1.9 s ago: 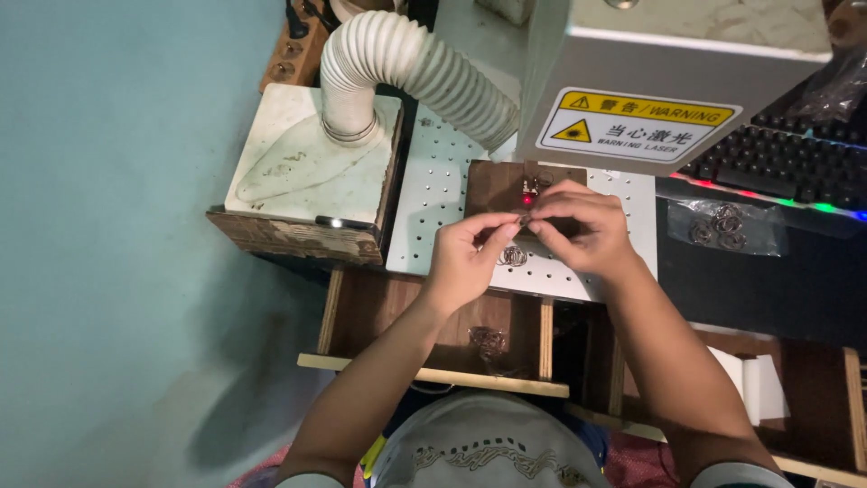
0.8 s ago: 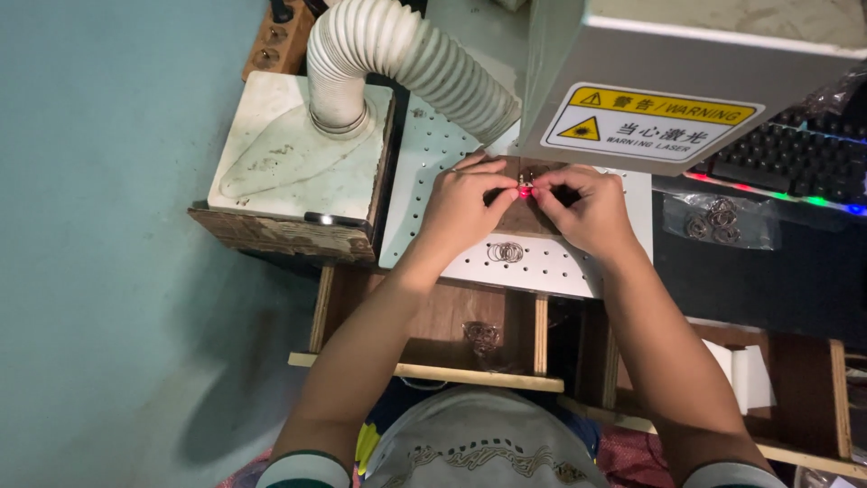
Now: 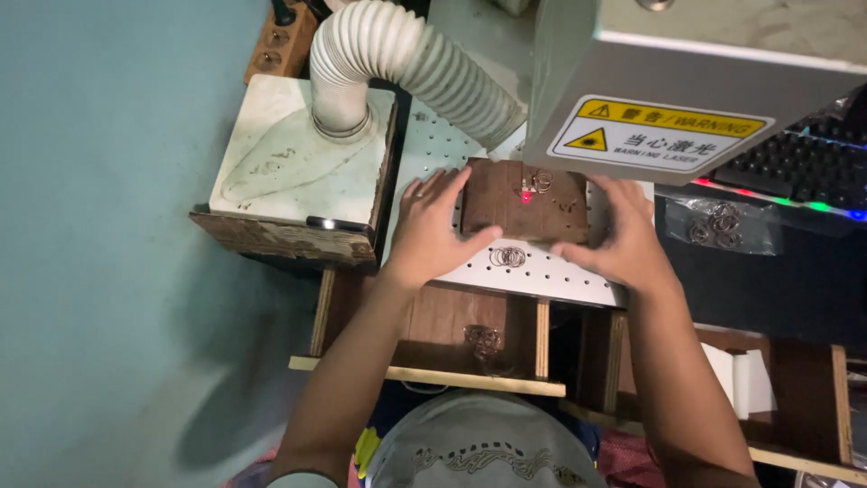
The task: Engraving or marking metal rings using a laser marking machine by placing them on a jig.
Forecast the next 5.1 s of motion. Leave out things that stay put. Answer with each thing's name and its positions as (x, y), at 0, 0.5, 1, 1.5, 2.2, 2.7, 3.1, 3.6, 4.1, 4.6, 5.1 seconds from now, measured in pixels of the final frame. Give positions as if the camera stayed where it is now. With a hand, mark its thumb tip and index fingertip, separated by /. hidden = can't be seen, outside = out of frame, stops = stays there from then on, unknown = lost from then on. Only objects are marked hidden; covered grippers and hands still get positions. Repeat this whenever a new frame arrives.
left hand: (498, 233)/(470, 169) (497, 242)/(468, 170) (495, 242)/(468, 171) (495, 245)/(467, 172) (494, 245)/(467, 175) (514, 199)/(515, 193) (514, 197)/(519, 191) (515, 192)/(517, 192) (515, 190)/(517, 196) (498, 205)/(494, 189) (495, 247)/(463, 174)
right hand: (555, 256)/(588, 181) (554, 251)/(577, 185) (550, 252)/(574, 181) (550, 192)/(545, 176) (528, 193)/(524, 194) (542, 198)/(532, 192) (539, 197)/(534, 190) (539, 195)/(535, 187) (536, 194)/(536, 187) (566, 188)/(575, 178) (546, 254)/(576, 177)

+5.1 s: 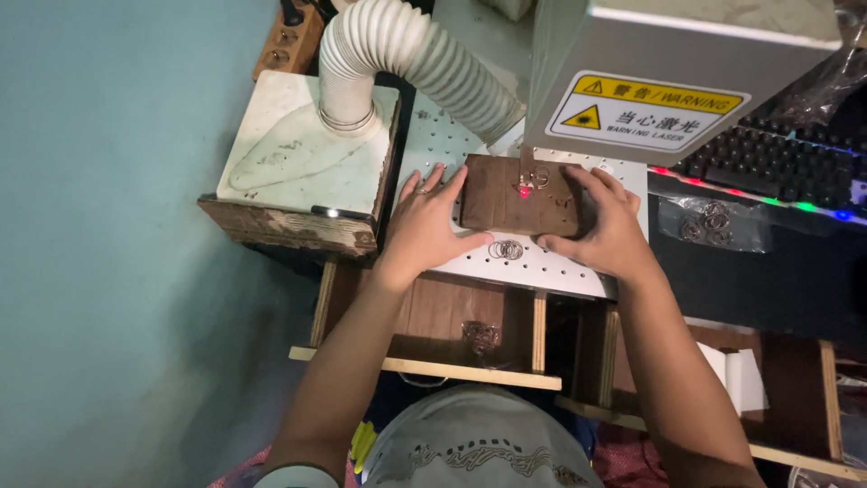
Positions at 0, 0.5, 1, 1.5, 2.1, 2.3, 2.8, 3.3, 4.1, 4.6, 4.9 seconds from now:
metal ring: (526, 190) (526, 190) (526, 190) (526, 190) (526, 190) (526, 190) (526, 190) (526, 190) (539, 168) stops
left hand: (494, 240)/(464, 170) (495, 236)/(466, 172) (493, 239)/(467, 172) (494, 239)/(466, 172) (494, 239)/(466, 173) (495, 240)/(467, 172) (493, 239)/(465, 171) (486, 240)/(458, 165) (499, 247)/(496, 245) stops
right hand: (544, 247)/(572, 174) (546, 247)/(571, 178) (546, 245)/(570, 176) (542, 245)/(567, 174) (542, 244)/(567, 174) (541, 245)/(567, 173) (541, 244)/(567, 174) (554, 239)/(586, 165) (549, 174)/(547, 163) (555, 182)/(557, 173) (557, 187)/(559, 177)

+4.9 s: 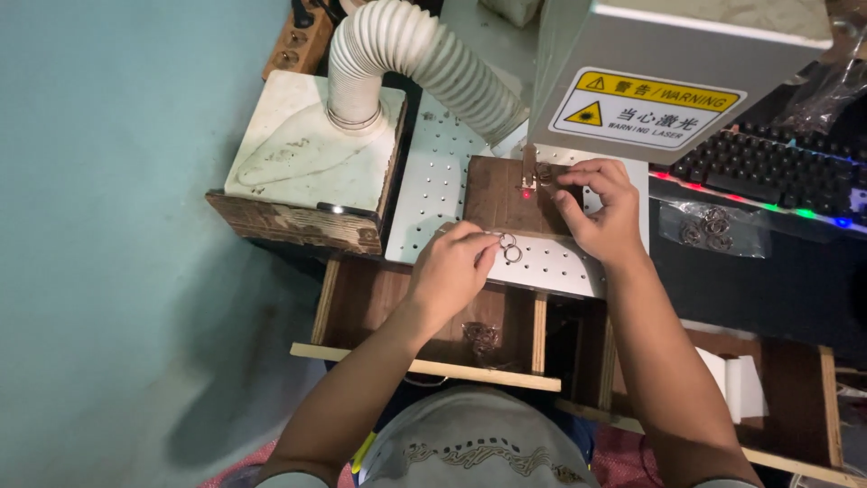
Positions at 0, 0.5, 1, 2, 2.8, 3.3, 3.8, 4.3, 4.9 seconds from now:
metal ring: (507, 241) (524, 217) (576, 185) hidden (549, 200) (543, 194) (534, 188) stops
left hand: (494, 248)/(497, 245) (515, 221)/(516, 212) (508, 198)/(501, 186) (489, 197)/(481, 178) (507, 213)/(500, 190) (510, 215)/(505, 195) (509, 216)/(504, 195) (519, 201)/(525, 185) (520, 191)/(523, 182)
right hand: (559, 190)/(561, 180) (535, 223)/(539, 213) (577, 183)/(579, 180) (581, 185)/(583, 190) (554, 200)/(560, 195) (552, 197)/(549, 192) (544, 194)/(545, 187) (542, 202)/(539, 196) (542, 188)/(539, 184)

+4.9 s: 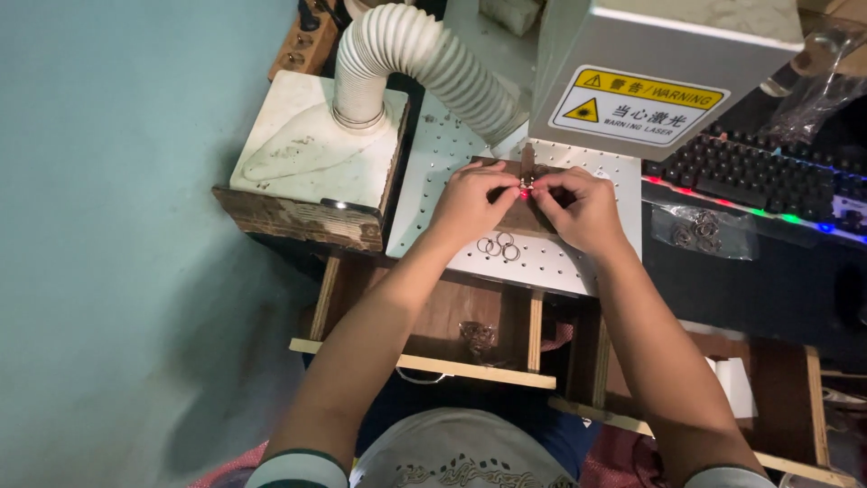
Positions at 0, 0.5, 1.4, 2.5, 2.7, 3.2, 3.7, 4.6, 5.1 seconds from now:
metal ring: (526, 190) (525, 190) (525, 193) (525, 193) (525, 193) (525, 193) (525, 187) (541, 174) hidden
metal ring: (485, 245) (485, 245) (485, 245) (485, 245) (485, 245) (485, 245) (485, 245) (494, 217) (524, 191)
left hand: (517, 192)/(520, 184) (519, 191)/(521, 187) (489, 234)/(467, 175) (489, 233)/(468, 175) (490, 234)/(468, 176) (491, 230)/(465, 174) (472, 219)/(463, 217) (493, 219)/(494, 219) (518, 188)/(512, 190)
right hand: (538, 190)/(536, 186) (537, 190)/(534, 185) (556, 245)/(570, 186) (552, 245)/(571, 187) (553, 246)/(570, 189) (557, 245)/(578, 183) (529, 190)/(532, 186) (537, 202)/(533, 203) (538, 194)/(536, 190)

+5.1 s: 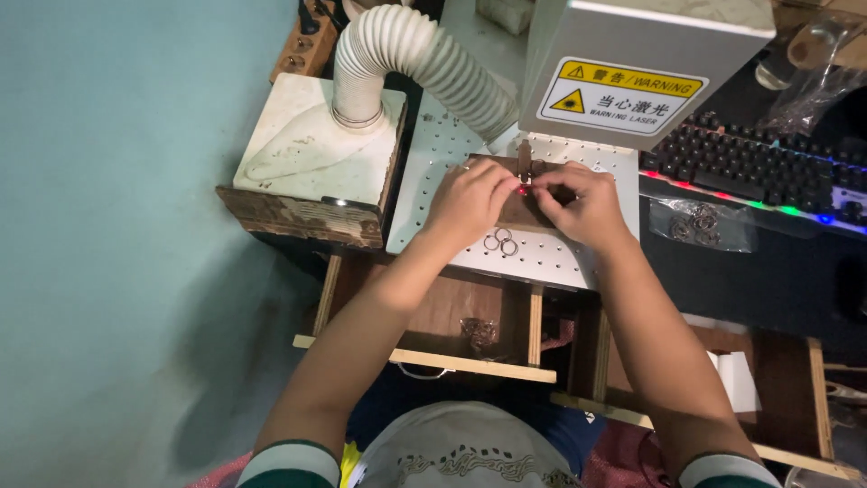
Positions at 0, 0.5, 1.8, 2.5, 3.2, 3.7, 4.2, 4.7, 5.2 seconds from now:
metal ring: (523, 186) (523, 186) (524, 187) (524, 187) (524, 187) (524, 185) (543, 226) (573, 271) (570, 279)
left hand: (517, 183)/(512, 186) (511, 187)/(516, 178) (494, 229)/(468, 172) (497, 227)/(470, 171) (499, 222)/(466, 168) (479, 200)/(467, 159) (536, 230)/(539, 217) (559, 278)/(564, 261) (556, 281)/(561, 269)
right hand: (537, 188)/(535, 184) (537, 188)/(535, 182) (545, 239)/(563, 179) (543, 239)/(563, 178) (546, 243)/(565, 180) (532, 189)/(531, 182) (544, 228)/(558, 219) (581, 276)/(633, 273) (577, 282)/(635, 281)

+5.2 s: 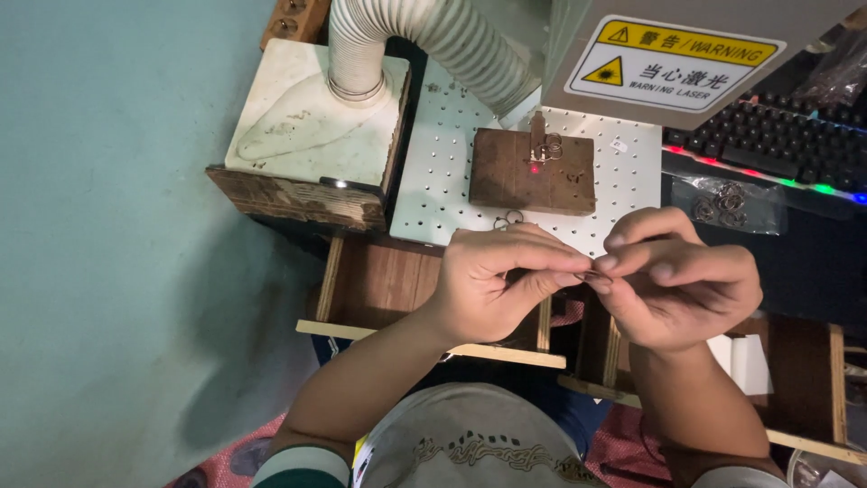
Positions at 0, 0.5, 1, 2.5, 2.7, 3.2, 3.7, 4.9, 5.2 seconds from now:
metal ring: (592, 275) (590, 142) (556, 144) hidden hidden hidden hidden hidden hidden
metal ring: (501, 224) (501, 224) (501, 224) (502, 222) (500, 217) (526, 190) (548, 177) (537, 163) (537, 161)
left hand: (577, 278)/(583, 265) (506, 172)/(504, 161) (505, 200)/(499, 179) (510, 225)/(503, 224) (502, 221)/(500, 222) (517, 185)/(522, 181) (540, 184)/(541, 171) (521, 167)/(524, 163) (522, 162)/(527, 159)
right hand: (599, 277)/(666, 278) (592, 147)/(589, 139) (573, 153)/(572, 147) (569, 176)/(568, 179) (569, 176)/(569, 177) (536, 198)/(530, 203) (549, 178)/(554, 165) (552, 165)/(551, 162) (552, 163)/(549, 158)

